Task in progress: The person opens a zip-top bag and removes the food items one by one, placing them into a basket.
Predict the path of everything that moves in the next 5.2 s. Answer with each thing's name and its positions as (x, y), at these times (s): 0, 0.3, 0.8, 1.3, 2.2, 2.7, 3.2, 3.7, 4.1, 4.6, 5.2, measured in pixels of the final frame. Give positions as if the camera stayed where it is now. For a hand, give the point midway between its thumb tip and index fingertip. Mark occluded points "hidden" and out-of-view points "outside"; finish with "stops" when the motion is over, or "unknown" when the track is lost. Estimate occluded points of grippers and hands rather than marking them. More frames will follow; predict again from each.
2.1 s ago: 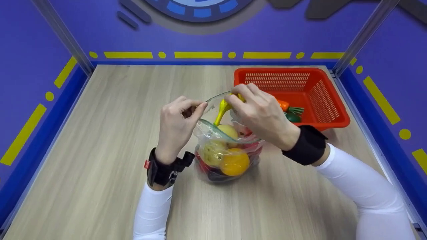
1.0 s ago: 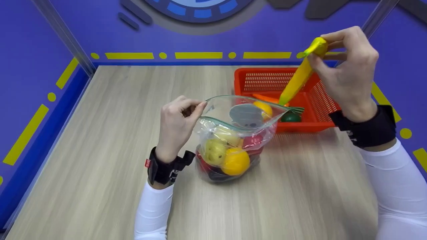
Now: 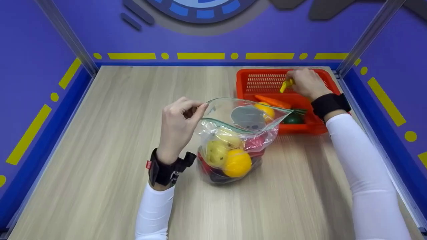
clear zip-top bag: (235, 140) (235, 140) (235, 140) (235, 141) (235, 142) (232, 144) (230, 144) stops
yellow banana: (290, 83) (286, 90) (288, 98) (299, 101) stops
yellow-green spotted potato: (216, 153) (216, 153) (216, 153) (216, 153) (216, 153) (216, 153) (216, 153) (216, 153) (212, 156) (215, 148) (249, 134)
right hand: (289, 88) (288, 94) (285, 100) (281, 90) (249, 112) (226, 137) (218, 147) (207, 157) (206, 157) (212, 151) (243, 143)

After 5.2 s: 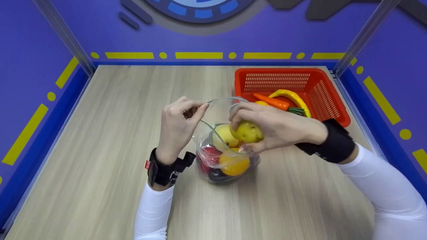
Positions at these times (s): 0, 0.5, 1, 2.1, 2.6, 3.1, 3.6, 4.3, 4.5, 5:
yellow-green spotted potato: (248, 131) (284, 102) (283, 101) (280, 112) stops
right hand: (242, 141) (277, 109) (278, 106) (278, 108) (272, 97) (242, 127) (224, 135) (228, 138) (225, 136) (219, 132)

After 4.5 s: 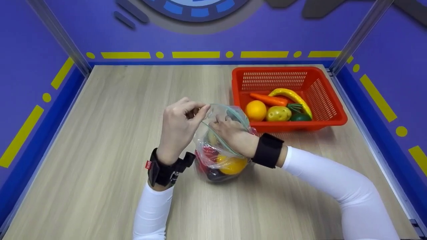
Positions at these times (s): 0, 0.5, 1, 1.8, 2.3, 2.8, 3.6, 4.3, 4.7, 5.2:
pale yellow apple: (216, 137) (216, 132) (225, 126) (263, 106) (273, 83) (255, 87) (248, 90) (249, 97) stops
right hand: (223, 135) (217, 131) (224, 130) (262, 105) (273, 80) (255, 86) (247, 93) (254, 80) (256, 75) (238, 121)

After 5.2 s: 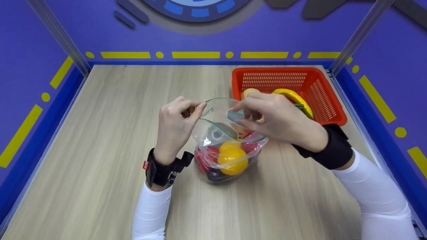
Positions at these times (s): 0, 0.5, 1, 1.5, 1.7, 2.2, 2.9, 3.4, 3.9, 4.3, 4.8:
red tomato: (250, 145) (250, 145) hidden hidden hidden (242, 135) (250, 122) (277, 84) (271, 85) stops
left hand: (206, 110) (208, 110) (213, 113) (214, 115) (215, 116) (211, 113) (210, 112) (206, 111) stops
right hand: (239, 122) (233, 139) (245, 150) (247, 152) (250, 153) (239, 142) (248, 127) (276, 85) (269, 85) stops

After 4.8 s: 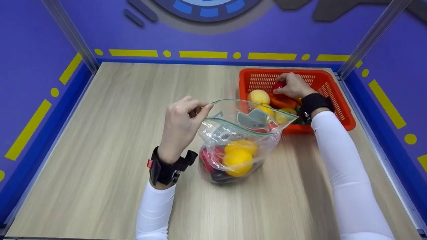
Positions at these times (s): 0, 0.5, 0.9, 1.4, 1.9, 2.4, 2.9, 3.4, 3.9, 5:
round orange: (238, 162) (238, 162) (238, 162) (238, 162) (238, 162) (238, 162) (238, 162) (233, 164) (233, 163) (236, 150)
right hand: (276, 89) (277, 91) (276, 81) (272, 89) (255, 121) (238, 140) (237, 161) (230, 164) (233, 163) (235, 154)

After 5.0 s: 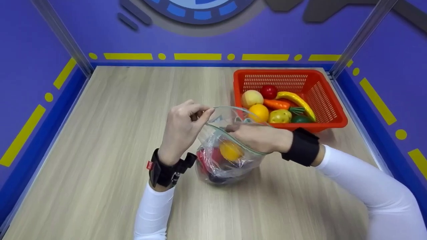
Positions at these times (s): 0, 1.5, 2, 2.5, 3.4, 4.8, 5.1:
round orange: (232, 149) (281, 86) (282, 89) (285, 91) (289, 93) stops
right hand: (231, 153) (279, 83) (278, 89) (282, 91) (284, 85) (228, 137) (230, 147)

